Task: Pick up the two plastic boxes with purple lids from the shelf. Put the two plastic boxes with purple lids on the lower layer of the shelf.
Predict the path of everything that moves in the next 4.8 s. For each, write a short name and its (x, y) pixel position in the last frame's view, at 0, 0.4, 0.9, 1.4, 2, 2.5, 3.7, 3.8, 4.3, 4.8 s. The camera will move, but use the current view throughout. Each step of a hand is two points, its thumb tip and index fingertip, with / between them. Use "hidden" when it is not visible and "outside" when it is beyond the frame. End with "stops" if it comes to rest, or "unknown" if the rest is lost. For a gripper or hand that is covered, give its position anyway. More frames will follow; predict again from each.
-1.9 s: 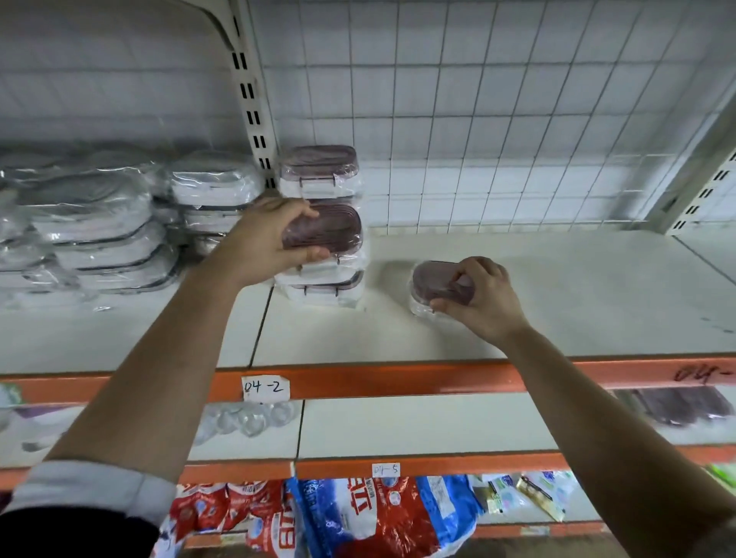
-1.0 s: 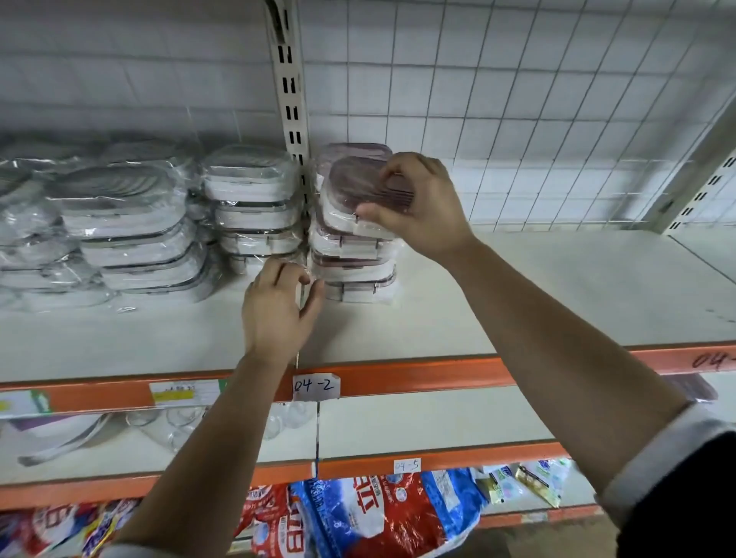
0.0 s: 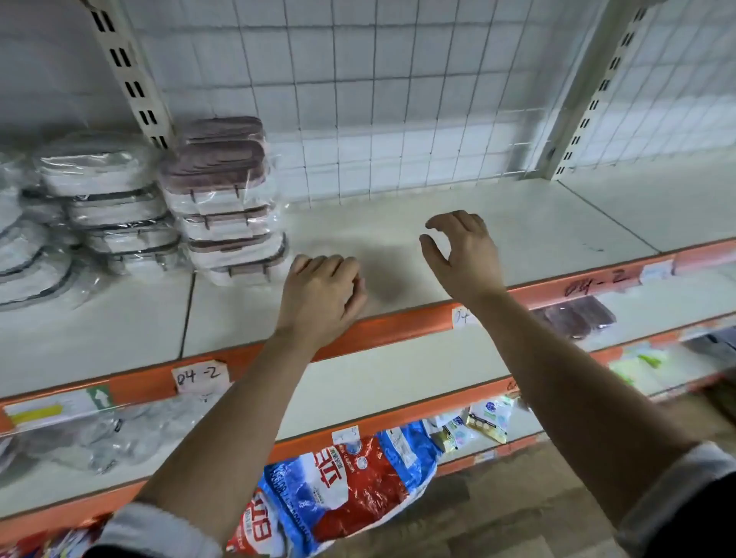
plastic box with purple lid: (566, 322) (566, 322) (566, 322) (566, 322) (566, 318) (599, 331) (509, 268) (467, 256) (355, 217) (341, 210)
plastic box with purple lid: (593, 312) (593, 312) (593, 312) (593, 312) (595, 310) (646, 320) (591, 245) (544, 242) (478, 225) (458, 222)
left hand: (353, 277)/(346, 283) (573, 311)/(558, 315) (649, 357)/(629, 352) (600, 338)/(572, 323) (585, 331)/(562, 316) (624, 344)/(594, 329) (540, 282)/(485, 267) (491, 274)/(450, 259) (369, 227)/(344, 212) (340, 220)/(329, 210)
right hand: (427, 236)/(430, 229) (627, 285)/(625, 283) (683, 341)/(673, 334) (633, 339)/(626, 334) (589, 323)/(596, 315) (649, 335)/(645, 325) (610, 252)/(592, 239) (563, 247)/(545, 235) (491, 231)/(478, 220) (465, 233)/(457, 219)

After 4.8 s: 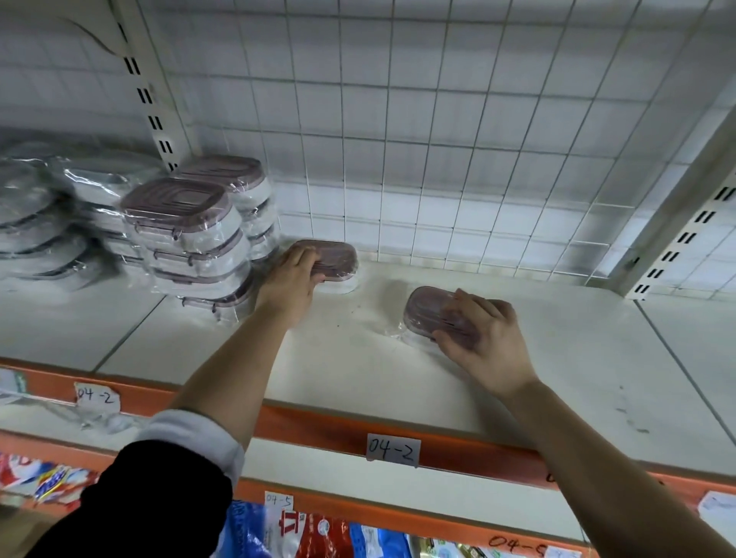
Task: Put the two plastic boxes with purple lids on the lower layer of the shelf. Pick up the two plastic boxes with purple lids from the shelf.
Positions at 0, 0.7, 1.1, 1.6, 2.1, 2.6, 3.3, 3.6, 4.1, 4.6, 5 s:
plastic box with purple lid: (438, 319) (383, 260) (311, 242) (301, 240) (314, 247) stops
plastic box with purple lid: (578, 416) (578, 416) (578, 416) (578, 416) (578, 416) (578, 416) (578, 416) (578, 416) (578, 416) (570, 426) (571, 460)
plastic box with purple lid: (625, 421) (625, 421) (625, 421) (625, 421) (625, 421) (625, 421) (625, 421) (625, 421) (625, 421) (620, 418) (631, 458)
left hand: (318, 276)/(314, 261) (310, 318)/(311, 302) (276, 326)/(276, 327) (276, 326)/(276, 323) (296, 339)/(290, 339) (506, 490)/(495, 459) outside (635, 538)/(619, 493) (610, 464)/(606, 425) (593, 459)/(576, 449) (595, 494)/(571, 484)
right hand: (438, 336)/(443, 313) (374, 282)/(397, 263) (309, 261)/(324, 236) (307, 250)/(317, 230) (371, 314)/(378, 304) (602, 484)/(598, 461) outside (696, 543)/(695, 514) (650, 472)/(656, 450) (619, 439)/(619, 428) (626, 481)/(647, 475)

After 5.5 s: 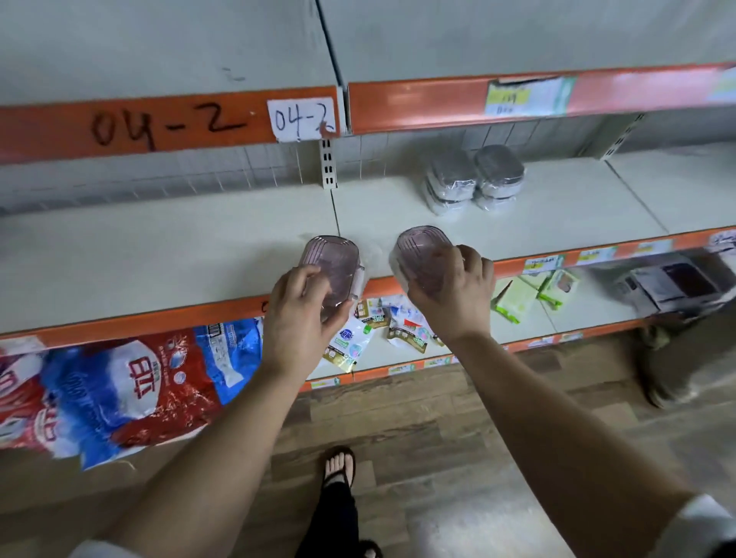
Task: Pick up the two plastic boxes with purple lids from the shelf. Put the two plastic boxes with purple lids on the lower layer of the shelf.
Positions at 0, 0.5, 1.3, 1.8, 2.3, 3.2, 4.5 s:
plastic box with purple lid: (331, 270) (244, 226) outside outside outside outside outside
plastic box with purple lid: (423, 259) (454, 211) outside outside outside outside outside
left hand: (345, 297)/(321, 298) (281, 291)/(241, 283) outside outside outside outside outside
right hand: (411, 278)/(437, 264) (441, 253)/(476, 213) (119, 48)/(146, 38) outside/(25, 5) outside outside outside

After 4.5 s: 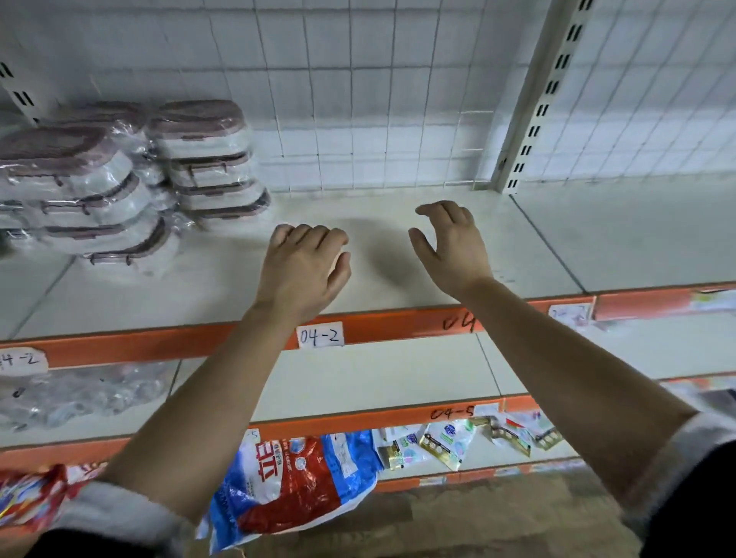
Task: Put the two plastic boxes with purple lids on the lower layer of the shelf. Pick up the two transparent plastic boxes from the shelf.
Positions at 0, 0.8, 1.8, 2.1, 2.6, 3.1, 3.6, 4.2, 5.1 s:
transparent plastic box: hidden (583, 302) (583, 302) (585, 298) (587, 318) (640, 366) outside (661, 301) (352, 222)
transparent plastic box: (625, 301) (625, 301) (625, 301) (625, 301) (617, 302) (690, 362) outside outside (452, 243)
left hand: (340, 252)/(335, 248) (686, 400)/(655, 370) (611, 325)/(594, 298) (600, 315)/(584, 305) (599, 334)/(584, 326) (659, 385)/(636, 373) outside (684, 321)/(641, 301) (364, 231)/(335, 223)
right hand: (414, 233)/(420, 217) (735, 386)/(722, 367) (653, 347)/(648, 328) (643, 325)/(641, 304) (612, 312)/(626, 304) (697, 377)/(696, 368) outside outside (452, 259)/(468, 232)

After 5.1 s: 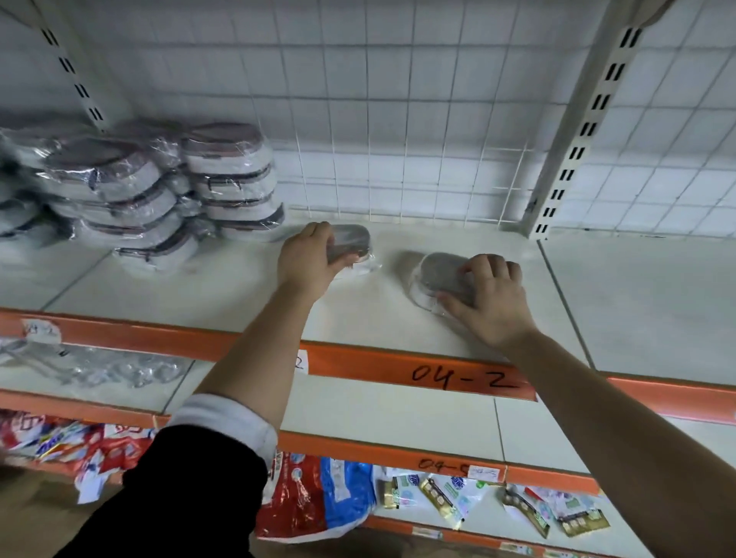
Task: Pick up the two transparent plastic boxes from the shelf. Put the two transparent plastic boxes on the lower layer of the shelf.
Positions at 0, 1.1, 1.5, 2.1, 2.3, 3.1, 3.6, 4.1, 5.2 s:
transparent plastic box: (345, 247) (324, 230) stops
transparent plastic box: (445, 283) (409, 248) (313, 195) (312, 197) (333, 205) stops
transparent plastic box: (607, 377) (607, 377) (607, 377) (607, 377) (607, 377) (607, 377) (607, 377) (607, 377) (631, 446)
left hand: (355, 257)/(329, 246) (296, 236)/(291, 235) (280, 244)/(274, 250) (282, 245)/(276, 249) (313, 250)/(305, 251) (707, 441)/(676, 420) (725, 525)/(691, 505) (639, 429)/(626, 396) (660, 477)/(632, 465)
right hand: (439, 300)/(464, 274) (405, 257)/(426, 243) (308, 209)/(332, 191) (329, 209)/(337, 190) (388, 225)/(393, 212) outside outside (695, 443)/(685, 424) (708, 473)/(709, 461)

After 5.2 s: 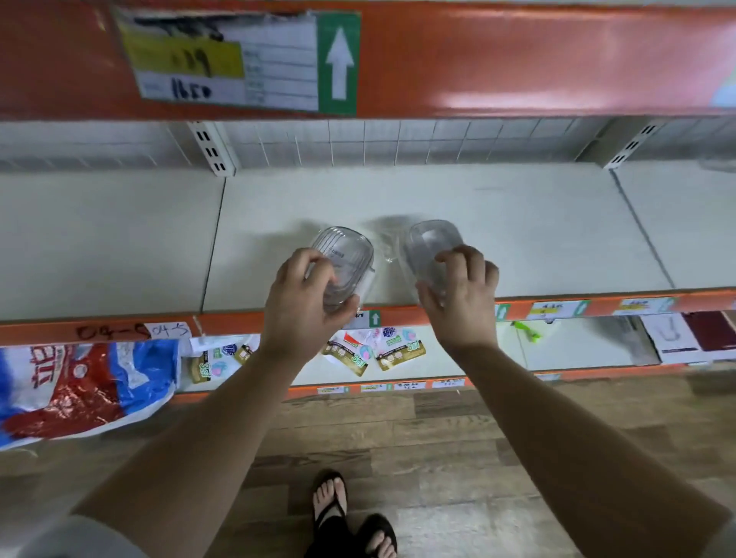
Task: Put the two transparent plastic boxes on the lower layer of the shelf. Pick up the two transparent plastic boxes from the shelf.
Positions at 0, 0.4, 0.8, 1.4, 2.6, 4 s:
transparent plastic box: (342, 265) (308, 316) (136, 376) outside outside outside
transparent plastic box: (432, 255) (472, 327) hidden hidden outside hidden
left hand: (353, 295)/(329, 287) (317, 371)/(282, 351) (144, 501)/(83, 435) unknown
right hand: (425, 280)/(440, 267) (458, 351)/(477, 308) (475, 468)/(510, 355) unknown

